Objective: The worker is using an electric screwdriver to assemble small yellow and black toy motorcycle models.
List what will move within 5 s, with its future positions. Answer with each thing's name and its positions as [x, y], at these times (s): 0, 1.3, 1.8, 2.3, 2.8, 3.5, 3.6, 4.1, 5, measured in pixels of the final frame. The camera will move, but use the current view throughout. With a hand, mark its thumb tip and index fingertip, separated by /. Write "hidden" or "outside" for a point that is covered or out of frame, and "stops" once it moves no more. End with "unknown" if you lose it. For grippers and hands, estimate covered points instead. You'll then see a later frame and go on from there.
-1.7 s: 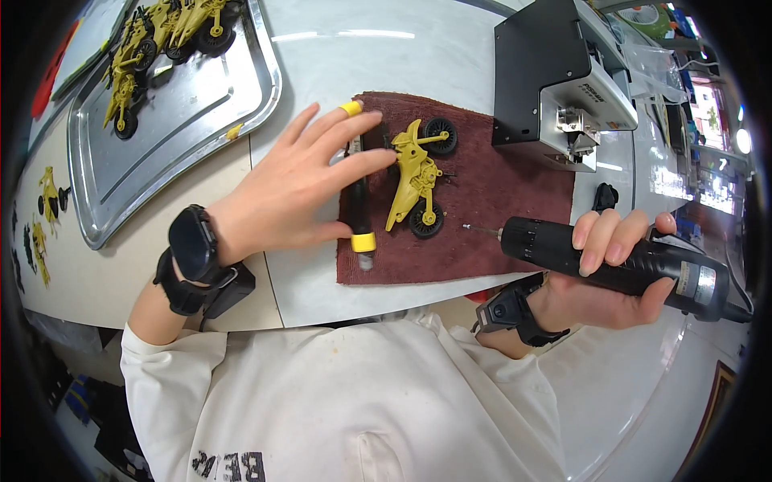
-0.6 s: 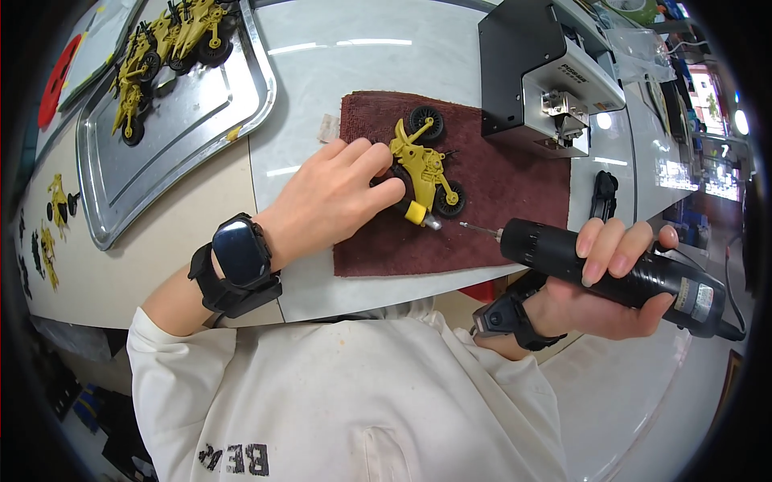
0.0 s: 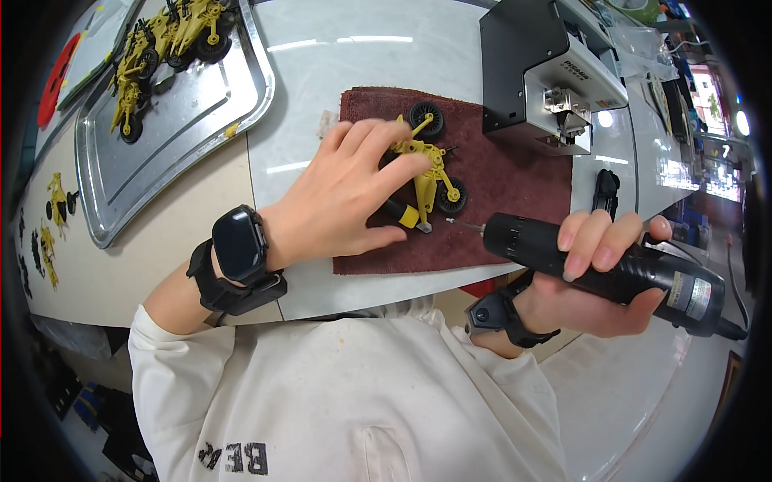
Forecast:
black electric screwdriver: [607, 265] [576, 257] [552, 232] [542, 239] [610, 219] [610, 193] [614, 204] [632, 214] [614, 229]
yellow and black toy motorcycle: [427, 164] [419, 175] [418, 172] [415, 172] [418, 167] [265, 203] [127, 297] [183, 336] hidden
yellow and black toy motorcycle: [130, 94] [130, 94] [130, 94] [130, 94] [130, 94] [130, 94] [130, 94] [130, 94] [109, 122]
left hand: [391, 221]/[423, 174] [412, 226]/[432, 155] [412, 217]/[434, 153] [408, 215]/[432, 154] [415, 222]/[434, 147] [267, 249]/[222, 137] [162, 321]/[99, 273] [186, 325]/[176, 335] [133, 117]/[108, 102]
right hand: [658, 315]/[659, 219] [620, 337]/[634, 192] [582, 310]/[589, 140] [504, 333]/[548, 176] [644, 230]/[644, 179] [605, 183]/[606, 151] [611, 191]/[603, 158] [653, 228]/[637, 162] [610, 209]/[628, 184]

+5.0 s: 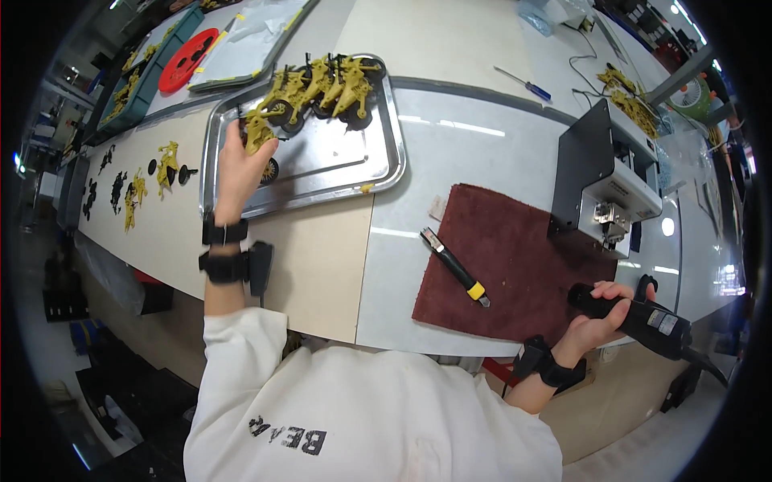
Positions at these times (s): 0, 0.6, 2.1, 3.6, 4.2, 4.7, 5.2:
black electric screwdriver: [632, 319] [633, 320] [633, 316] [661, 307] [607, 295] [598, 263] [625, 292]
yellow and black toy motorcycle: [257, 136] [482, 237] [482, 241] [488, 257] stops
left hand: [278, 142]/[255, 119] [455, 283]/[479, 218] [446, 270]/[501, 222] [467, 300]/[492, 254] [468, 302]/[493, 272] stops
right hand: [628, 301]/[651, 282] [630, 304]/[649, 284] [628, 300]/[637, 285] [682, 369]/[700, 256] [628, 367]/[644, 234] [603, 324]/[613, 217] [624, 379]/[658, 240]

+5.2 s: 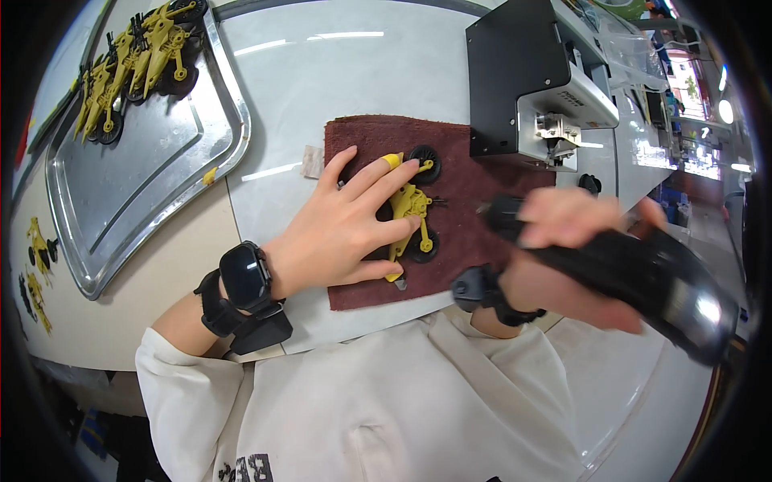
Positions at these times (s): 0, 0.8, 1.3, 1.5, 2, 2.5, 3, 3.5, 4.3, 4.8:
black electric screwdriver: [615, 263] [616, 220] [587, 133] [585, 128] [690, 206] [641, 246] [575, 160] [650, 260] [580, 339] [558, 331]
right hand: [617, 369]/[656, 198] [640, 318]/[644, 140] [590, 158]/[555, 81] [584, 150]/[552, 73] [744, 262]/[726, 169] [677, 331]/[672, 172] [580, 233]/[523, 83] [671, 344]/[684, 177] [568, 421]/[624, 247] [509, 396]/[521, 238]

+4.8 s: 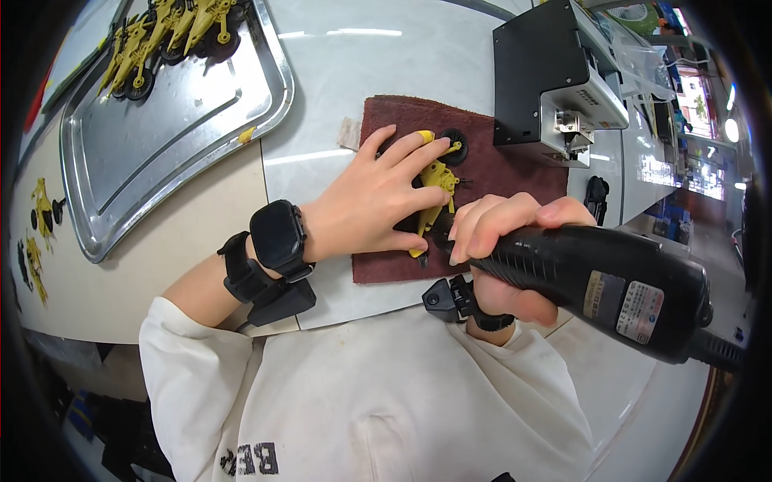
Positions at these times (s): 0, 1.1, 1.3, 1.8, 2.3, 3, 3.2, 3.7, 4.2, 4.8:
black electric screwdriver: [585, 277] [637, 258] [605, 274] [599, 268] [593, 261] [607, 259] [627, 250] [599, 212] [600, 209] [602, 221]
yellow and black toy motorcycle: [438, 186] [441, 183] [439, 183] [438, 182] [437, 186] [441, 188] [440, 178] [440, 199] [158, 376] hidden
yellow and black toy motorcycle: [211, 16] [211, 16] [211, 16] [211, 16] [211, 16] [211, 16] [211, 16] [211, 16] [211, 16] [193, 15]
left hand: [418, 241]/[439, 199] [416, 248]/[445, 203] [415, 245]/[443, 198] [412, 246]/[443, 200] [410, 246]/[443, 201] [418, 244]/[447, 202] [428, 243]/[447, 197] [432, 245]/[478, 172] [168, 356]/[146, 381] [184, 27]/[155, 1]
right hand: [543, 345]/[547, 196] [664, 326]/[669, 200] [620, 348]/[634, 208] [580, 339]/[611, 207] [583, 323]/[607, 206] [629, 319]/[636, 210] [642, 285]/[641, 199] [611, 222]/[598, 167] [617, 218]/[602, 166] [610, 236]/[598, 175]

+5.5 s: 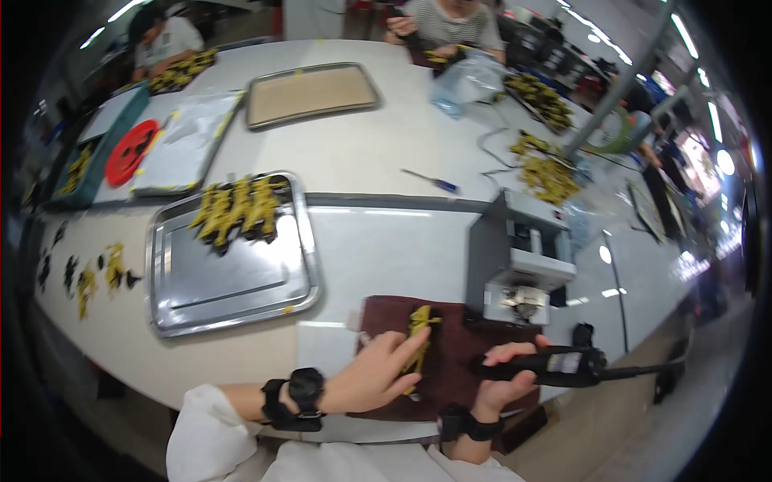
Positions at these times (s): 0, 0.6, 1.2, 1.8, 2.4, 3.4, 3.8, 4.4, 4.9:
black electric screwdriver: [545, 366] [541, 366] [625, 325] [586, 384] [543, 400] [490, 371] [592, 311] [507, 349] [482, 321]
yellow and black toy motorcycle: [420, 334] [406, 351] [407, 344] [411, 344] [416, 344] stops
left hand: [412, 374]/[427, 337] [409, 391]/[425, 341] [399, 385]/[421, 333] unknown
right hand: [533, 378]/[539, 336] [521, 374]/[533, 336] [641, 339]/[641, 281] [607, 416]/[625, 327] [558, 446]/[575, 340] [489, 419]/[492, 336] [640, 328]/[627, 272] [547, 395]/[526, 293] [470, 334]/[479, 288]

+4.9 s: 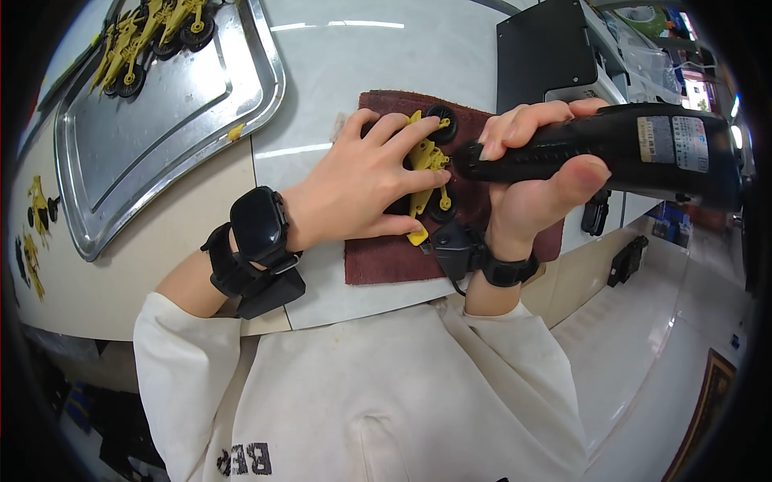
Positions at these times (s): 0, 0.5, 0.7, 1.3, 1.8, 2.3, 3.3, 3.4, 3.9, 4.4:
black electric screwdriver: [597, 151] [678, 212] [669, 171] [611, 113] [580, 70] [595, 84] [621, 196] [609, 175] [580, 101] [682, 187]
right hand: [603, 171]/[570, 93] [717, 256]/[708, 190] [711, 189]/[690, 144] [657, 144]/[600, 44] [578, 67]/[554, 24] [640, 108]/[577, 26] [669, 295]/[661, 104] [664, 266]/[630, 74] [584, 138]/[528, 36] [738, 226]/[716, 161]

